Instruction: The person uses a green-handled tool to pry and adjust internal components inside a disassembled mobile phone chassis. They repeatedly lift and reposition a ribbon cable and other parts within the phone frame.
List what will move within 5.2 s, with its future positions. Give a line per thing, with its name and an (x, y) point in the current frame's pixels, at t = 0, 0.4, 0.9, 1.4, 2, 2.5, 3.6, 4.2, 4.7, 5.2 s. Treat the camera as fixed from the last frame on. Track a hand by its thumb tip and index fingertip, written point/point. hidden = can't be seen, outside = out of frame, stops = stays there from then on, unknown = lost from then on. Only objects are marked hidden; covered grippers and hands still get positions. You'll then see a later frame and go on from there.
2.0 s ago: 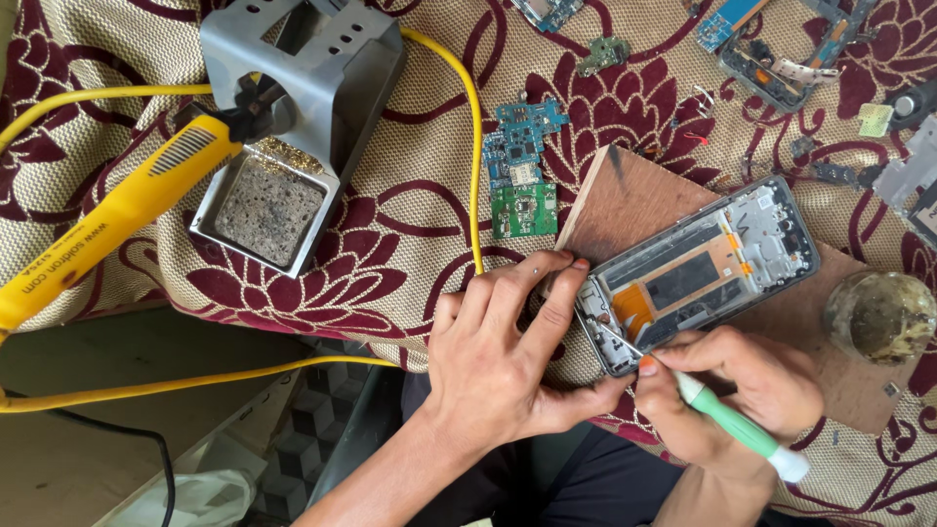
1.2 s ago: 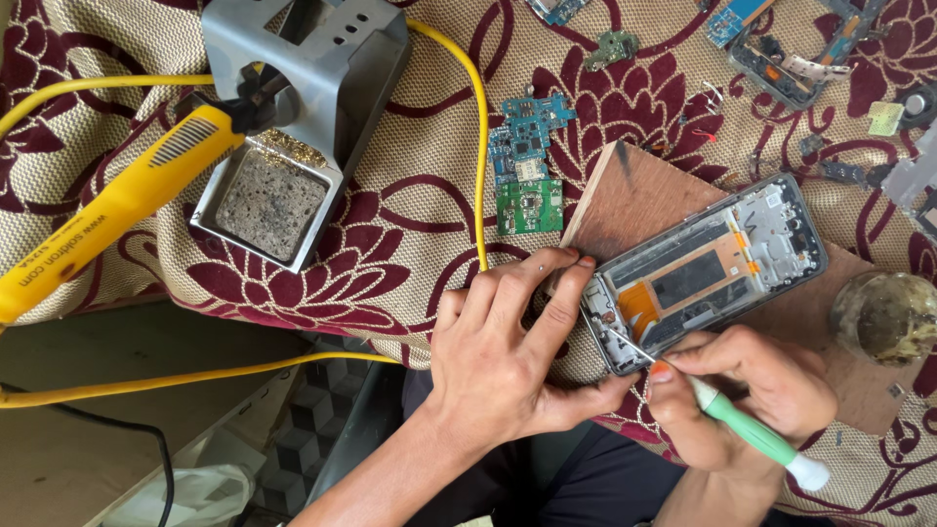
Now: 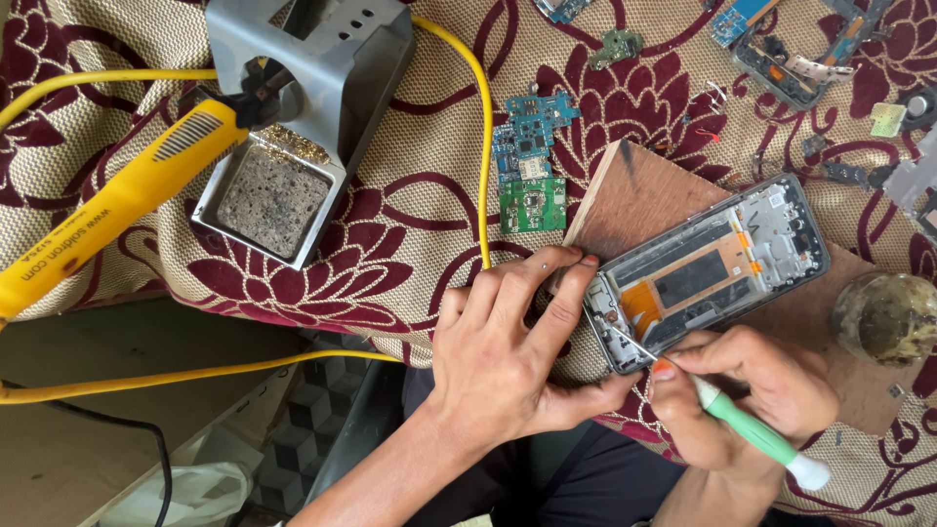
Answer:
right hand: (672, 365)/(690, 358) (673, 363)/(693, 357) (677, 365)/(693, 356) (669, 358)/(690, 353) (674, 363)/(694, 355) (677, 364)/(697, 356) (678, 364)/(696, 358) (674, 362)/(694, 358) (679, 362)/(699, 354) (666, 353)/(678, 341)

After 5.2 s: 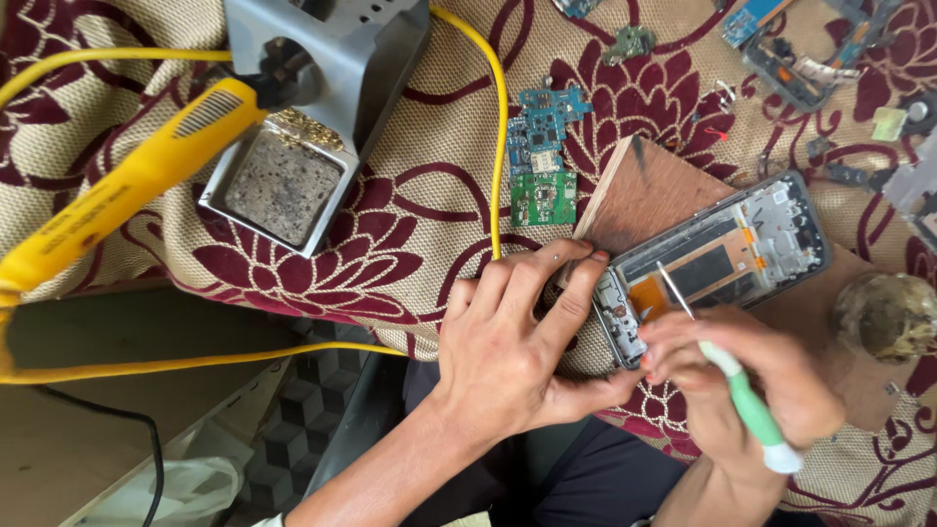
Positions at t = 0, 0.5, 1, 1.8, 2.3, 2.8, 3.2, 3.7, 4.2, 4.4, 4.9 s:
green-handled screwdriver: (742, 392) (726, 341) (746, 319) (692, 397) (691, 376) (658, 331) (747, 359) (713, 369) (747, 375) (752, 384) (738, 458)
opened phone chassis with orange ribbon cable: (712, 269) (716, 287) (709, 287) (713, 291) (714, 284) (714, 283) (711, 285) (714, 287) (757, 313) (771, 319) (782, 319)
left hand: (630, 370)/(596, 259) (625, 375)/(599, 265) (630, 383)/(596, 262) (633, 382)/(601, 261) (631, 383)/(604, 263) (630, 385)/(604, 266) (634, 383)/(602, 262) (628, 385)/(603, 265) (617, 382)/(629, 265) (620, 382)/(631, 268) (627, 383)/(630, 279)
right hand: (664, 343)/(674, 332) (630, 315)/(663, 287) (640, 309)/(666, 287) (643, 351)/(652, 339) (647, 338)/(662, 315) (652, 313)/(641, 283) (668, 310)/(696, 295) (655, 331)/(672, 314) (669, 357)/(745, 335) (682, 310)/(740, 300) (699, 403)/(711, 361)

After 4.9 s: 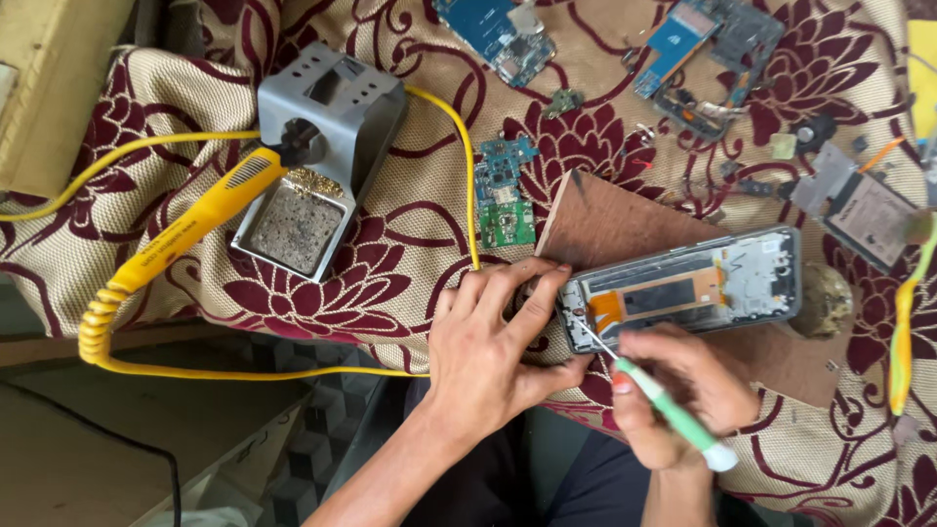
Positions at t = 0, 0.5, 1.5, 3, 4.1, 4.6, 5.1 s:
green-handled screwdriver: (668, 408) (672, 379) (663, 376) (666, 371) (672, 370) (676, 376) (678, 374)
left hand: (577, 362)/(561, 270) (574, 362)/(556, 268) (570, 366)/(553, 271) (572, 363)/(557, 267) (578, 369)/(566, 273) (582, 373)/(571, 275) (592, 375)/(576, 277)
right hand: (631, 366)/(638, 333) (614, 324)/(618, 314) (610, 331)/(608, 314) (612, 327)/(607, 312) (617, 334)/(609, 319) (619, 336)/(614, 322) (624, 337)/(619, 325)

